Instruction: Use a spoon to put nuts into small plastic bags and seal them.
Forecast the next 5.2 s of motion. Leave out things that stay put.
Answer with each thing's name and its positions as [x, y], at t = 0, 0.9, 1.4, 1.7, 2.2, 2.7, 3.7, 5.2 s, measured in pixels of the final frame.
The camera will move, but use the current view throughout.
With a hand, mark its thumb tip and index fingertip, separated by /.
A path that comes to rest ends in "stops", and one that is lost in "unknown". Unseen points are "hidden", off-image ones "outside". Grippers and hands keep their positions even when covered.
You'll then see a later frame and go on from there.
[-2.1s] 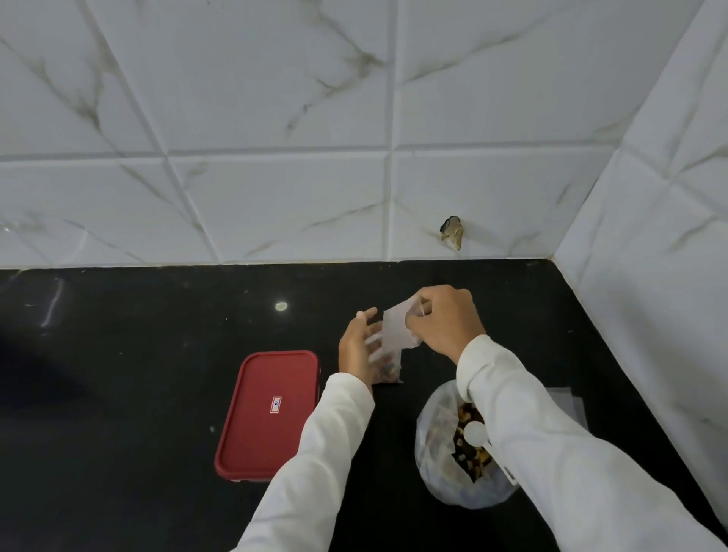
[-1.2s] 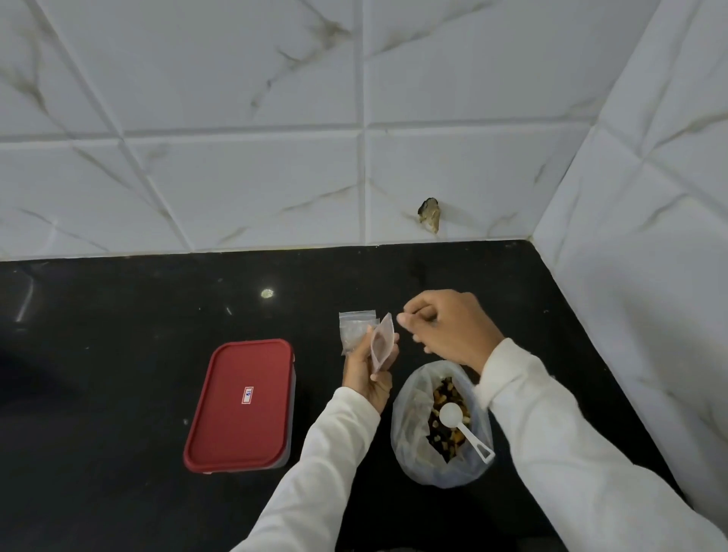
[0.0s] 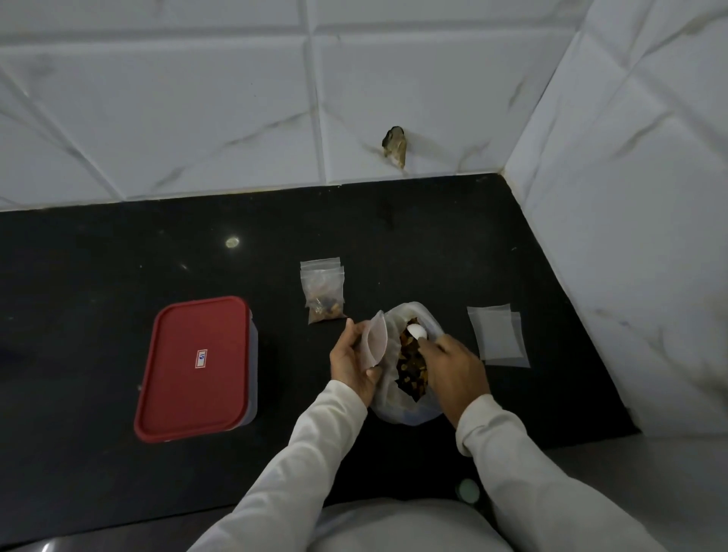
small clear zip bag: [373, 341] [372, 342] [371, 342] [370, 337] [370, 337] [369, 321] [377, 319] [371, 327]
white plastic measuring spoon: [419, 335] [412, 376] [425, 359] [429, 337] [395, 332] [375, 310] [432, 345] [411, 338]
left hand: [355, 319]/[378, 328] [355, 322]/[378, 330] [355, 321]/[377, 324] [352, 318]/[373, 320] [350, 318]/[370, 320] [357, 308]/[372, 311] [365, 308]/[385, 318] [358, 319]/[380, 326]
right hand: [423, 379]/[421, 355] [424, 372]/[412, 377] [442, 358]/[430, 355] [451, 339]/[438, 334] [409, 327]/[400, 327] [398, 321]/[387, 309] [451, 356]/[436, 344] [419, 354]/[412, 345]

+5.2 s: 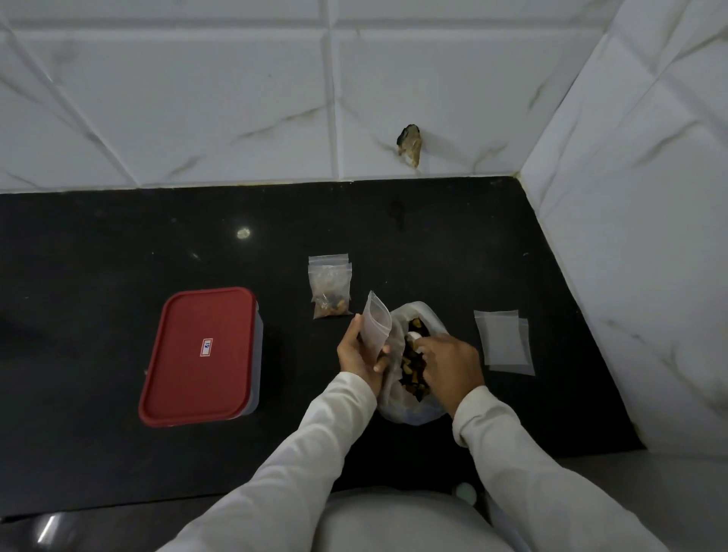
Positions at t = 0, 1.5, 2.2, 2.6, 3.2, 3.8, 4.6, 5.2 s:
white plastic measuring spoon: [415, 339] [400, 312] [378, 311] [391, 302] [412, 367] [418, 381] [405, 315] [384, 312]
left hand: [363, 316]/[385, 325] [364, 315]/[381, 319] [364, 306]/[386, 316] [368, 307]/[391, 314] [367, 322]/[392, 337] [370, 324]/[387, 339] [367, 316]/[380, 317] [372, 304]/[386, 311]
right hand: [422, 356]/[416, 346] [423, 311]/[411, 307] [409, 357]/[389, 331] [402, 328]/[394, 310] [437, 385]/[433, 386] [437, 378]/[423, 377] [428, 314]/[413, 309] [415, 337]/[393, 323]

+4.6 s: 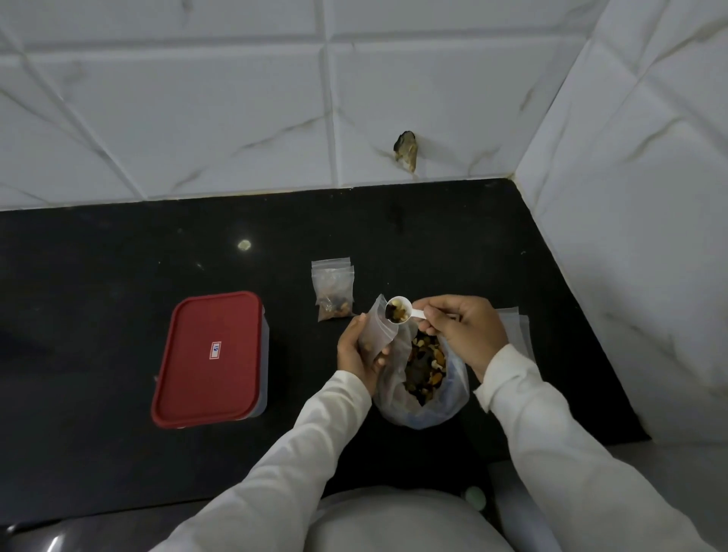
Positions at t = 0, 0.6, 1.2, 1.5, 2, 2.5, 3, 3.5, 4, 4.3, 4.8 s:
small clear zip bag: [378, 329] [379, 321] [381, 320] [378, 322] [376, 326] [372, 309] [363, 294] [356, 296] [357, 293] [356, 296] [358, 302]
white plastic measuring spoon: [407, 312] [388, 310] [404, 308] [439, 336] [426, 363] [429, 364] stops
left hand: [370, 316]/[382, 317] [374, 303]/[389, 311] [373, 303]/[398, 311] [369, 309]/[378, 318] [368, 313]/[376, 319] [361, 304]/[366, 308] [359, 279]/[361, 278] [358, 270]/[358, 274] [346, 269]/[348, 273] [347, 274]/[350, 279] [347, 278]/[349, 281]
right hand: [430, 310]/[415, 306] [418, 333]/[396, 320] [426, 321]/[415, 304] [455, 340]/[446, 331] [431, 353]/[429, 357] [372, 320]/[378, 312] [375, 274]/[375, 260] [370, 270]/[373, 252] [366, 264]/[371, 259] [370, 270]/[367, 271] [371, 269]/[366, 277]

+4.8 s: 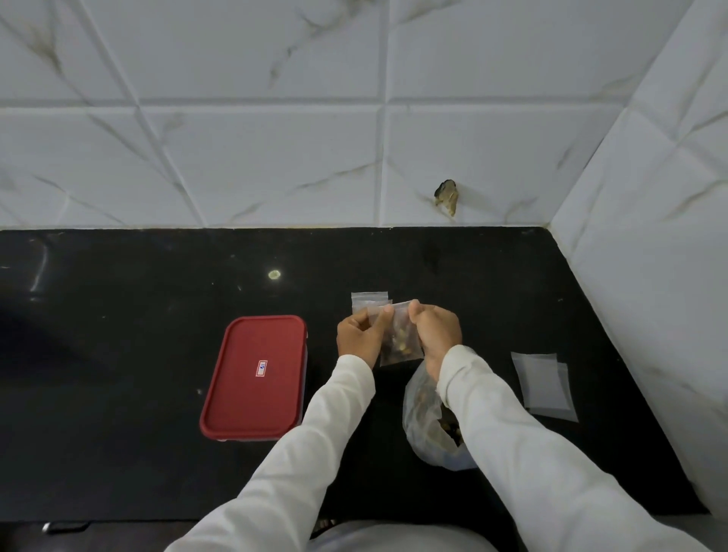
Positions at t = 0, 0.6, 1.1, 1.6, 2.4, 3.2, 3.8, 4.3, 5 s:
small clear zip bag: [399, 333] [392, 329] [377, 340] [374, 334] [381, 343] stops
small clear zip bag: [539, 380] [539, 380] [539, 380] [539, 380] [539, 380] [549, 380] [538, 372] [546, 352] [401, 327]
left hand: [390, 310]/[391, 313] [381, 312]/[382, 316] [358, 329]/[359, 329] [354, 325]/[356, 321] [355, 318]/[347, 310] [528, 359]/[518, 346] [522, 362]/[512, 352] [518, 342]/[514, 329] [387, 310]/[380, 315]
right hand: [412, 304]/[408, 311] [403, 305]/[401, 308] [390, 326]/[386, 327] [392, 319]/[387, 318] [400, 315]/[402, 308] [559, 381]/[570, 371] [548, 382]/[560, 369] [550, 360]/[567, 349] [418, 324]/[416, 321]

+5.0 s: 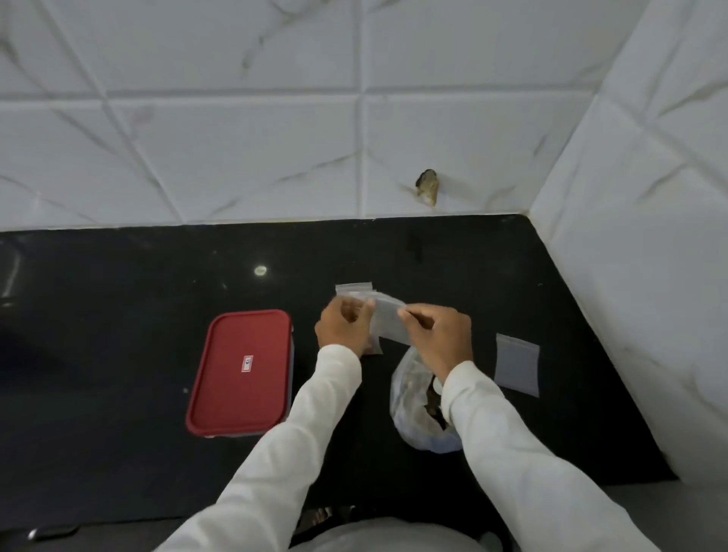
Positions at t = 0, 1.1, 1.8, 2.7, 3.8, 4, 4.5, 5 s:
small clear zip bag: [384, 316] [374, 333] [388, 331] [384, 323] [374, 326] [376, 329] [381, 336] [398, 371]
left hand: [370, 301]/[364, 306] [377, 330]/[379, 329] [387, 330]/[380, 328] [357, 307]/[373, 298] [362, 318]/[377, 323] [361, 309]/[378, 309] [373, 323]/[388, 329] [391, 356]/[409, 363]
right hand: [401, 314]/[400, 310] [383, 332]/[376, 329] [389, 327]/[401, 321] [395, 326]/[396, 291] [383, 340]/[381, 337] [387, 342]/[384, 342] [452, 354]/[449, 354] [455, 392]/[449, 386]

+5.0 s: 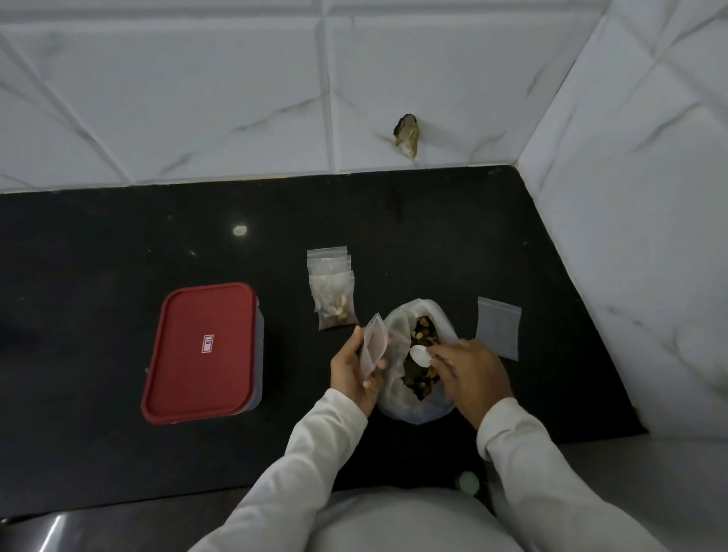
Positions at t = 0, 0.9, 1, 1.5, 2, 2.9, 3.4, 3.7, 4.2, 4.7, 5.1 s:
white plastic measuring spoon: [424, 357] [422, 373] [423, 375] [423, 376] [428, 334] [354, 308] [361, 300] [382, 307] [431, 377] [421, 384] [423, 386]
small clear zip bag: [373, 345] [381, 353] [379, 351] [373, 346] [365, 333] [355, 318] [362, 312] [361, 318] [373, 352] [376, 345] [377, 345]
left hand: [366, 329]/[385, 335] [365, 339]/[381, 342] [364, 338]/[381, 343] [357, 334]/[373, 335] [354, 321]/[369, 321] [337, 303]/[354, 303] [345, 296]/[372, 301] [348, 304]/[367, 309] [354, 336]/[377, 342] [356, 333]/[373, 344] [356, 335]/[370, 344]
right hand: [434, 363]/[428, 355] [430, 370]/[421, 368] [431, 372]/[422, 371] [435, 372]/[426, 366] [449, 337]/[439, 330] [394, 330]/[366, 310] [400, 331]/[381, 306] [413, 311]/[400, 302] [451, 383]/[436, 378] [430, 377]/[420, 378] [437, 387]/[425, 390]

